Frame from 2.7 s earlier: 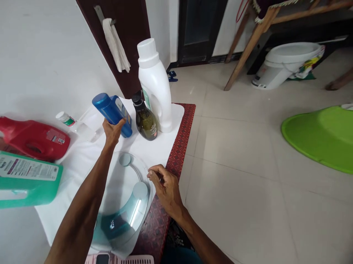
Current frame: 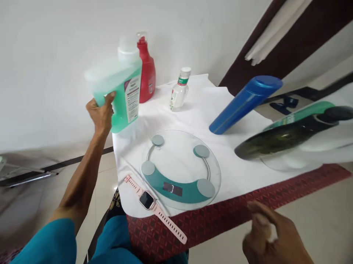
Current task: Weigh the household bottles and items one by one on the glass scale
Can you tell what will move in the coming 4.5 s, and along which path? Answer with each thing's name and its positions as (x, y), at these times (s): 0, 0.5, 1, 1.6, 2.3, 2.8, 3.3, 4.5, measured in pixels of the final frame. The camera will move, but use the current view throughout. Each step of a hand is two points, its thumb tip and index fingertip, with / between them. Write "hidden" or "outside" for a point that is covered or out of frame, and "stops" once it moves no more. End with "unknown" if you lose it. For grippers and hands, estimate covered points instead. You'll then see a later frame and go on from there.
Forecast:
green detergent jug: (119, 89) (176, 120) (189, 130) (192, 129) (213, 90) (214, 80) (225, 81) (226, 79)
small clear bottle with white cap: (180, 90) (180, 90) (180, 90) (180, 90) (180, 90) (180, 90) (180, 90) (170, 94)
left hand: (113, 87)/(106, 106) (167, 126)/(139, 145) (188, 142)/(160, 153) (108, 141)/(129, 138) (225, 84)/(170, 111) (213, 63)/(196, 82) (218, 73)/(206, 90) (186, 104)/(174, 97)
right hand: (257, 204)/(246, 198) (258, 164)/(239, 171) (249, 161)/(235, 168) (247, 162)/(235, 168) (249, 163)/(239, 171) (248, 163)/(240, 171) (241, 162)/(234, 169) (240, 160)/(234, 168)

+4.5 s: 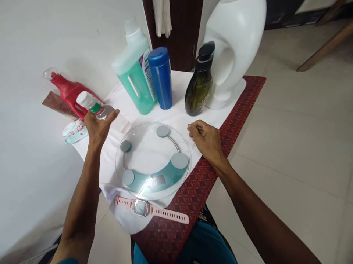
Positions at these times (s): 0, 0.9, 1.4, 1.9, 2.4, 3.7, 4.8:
small clear bottle with white cap: (101, 111) (137, 145) (136, 141) (121, 102) (121, 101) (121, 94) (121, 94)
red detergent bottle: (72, 93) (72, 93) (72, 93) (72, 93) (72, 93) (72, 93) (80, 119)
left hand: (119, 110)/(108, 110) (129, 158)/(115, 125) (150, 154)/(138, 138) (136, 109)/(123, 104) (133, 105)/(121, 105) (87, 112)/(76, 112) (73, 118)/(80, 135)
right hand: (187, 125)/(189, 133) (187, 126)/(190, 133) (188, 126)/(189, 133) (189, 125)/(190, 133) (188, 126)/(190, 134) (183, 132)/(186, 135) (182, 127)/(188, 134)

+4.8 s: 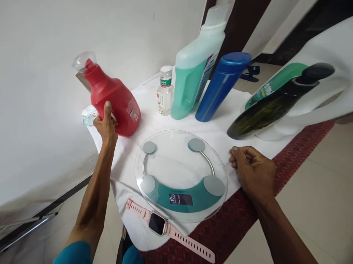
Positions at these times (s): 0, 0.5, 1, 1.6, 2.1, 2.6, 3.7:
red detergent bottle: (113, 101) (138, 129) (181, 142) (180, 141) (177, 133) (154, 86) (152, 90)
left hand: (108, 97)/(106, 119) (120, 163)/(108, 170) (180, 183)/(145, 183) (112, 175)/(126, 165) (168, 157)/(140, 172) (142, 85)/(132, 113) (132, 85)/(133, 106)
right hand: (230, 147)/(230, 155) (232, 148)/(231, 156) (234, 145)/(233, 155) (233, 145)/(232, 155) (236, 145)/(235, 156) (238, 144)/(235, 155) (232, 146)/(232, 155)

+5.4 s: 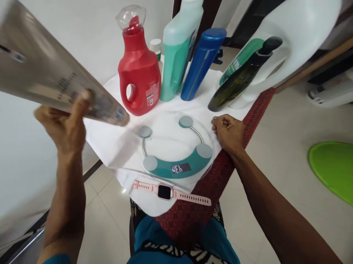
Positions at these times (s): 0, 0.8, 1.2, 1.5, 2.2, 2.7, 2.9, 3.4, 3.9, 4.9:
beige squeeze tube: hidden (168, 116) (166, 114) (173, 115) (226, 81) (207, 77) stops
right hand: (213, 119)/(213, 125) (218, 113)/(219, 124) (220, 121)/(223, 118) (169, 161)/(189, 110) (187, 116)/(210, 103) (185, 99)/(205, 91) (186, 102)/(205, 90) (215, 134)/(223, 131) (213, 132)/(218, 132) (215, 131)/(218, 131)

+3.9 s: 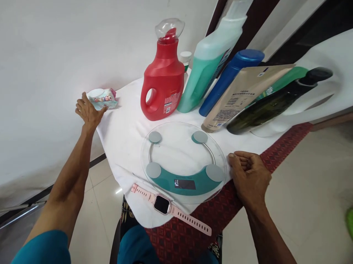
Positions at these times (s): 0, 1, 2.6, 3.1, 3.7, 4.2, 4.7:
pack of wet wipes: (102, 99) hidden (175, 141) (174, 143) (174, 143) (160, 147) (170, 149)
right hand: (229, 154)/(234, 155) (232, 154)/(234, 154) (270, 172)/(265, 177) unknown

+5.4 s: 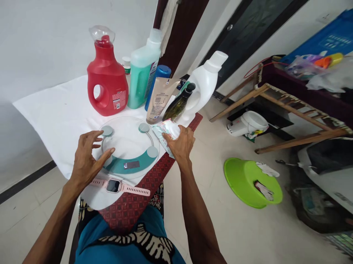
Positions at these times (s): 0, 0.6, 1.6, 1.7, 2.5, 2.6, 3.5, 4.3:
red detergent bottle: (107, 79) (107, 79) (98, 70) (101, 86) (130, 105) (131, 103) (131, 104) (61, 63)
pack of wet wipes: (167, 134) (167, 130) (168, 126) (169, 126) (174, 133) stops
left hand: (115, 149)/(105, 132) (103, 95)/(79, 82) (72, 67)/(58, 93) (88, 97)/(63, 115) (129, 119)/(109, 128) (128, 119)/(110, 129) (112, 125)/(108, 126) (42, 64)/(38, 93)
right hand: (165, 134)/(176, 126) (163, 132)/(174, 122) (159, 125)/(172, 119) (158, 125)/(175, 117) (155, 142)/(152, 142) (154, 142)/(152, 143) (156, 141)/(154, 146) (154, 141)/(154, 149)

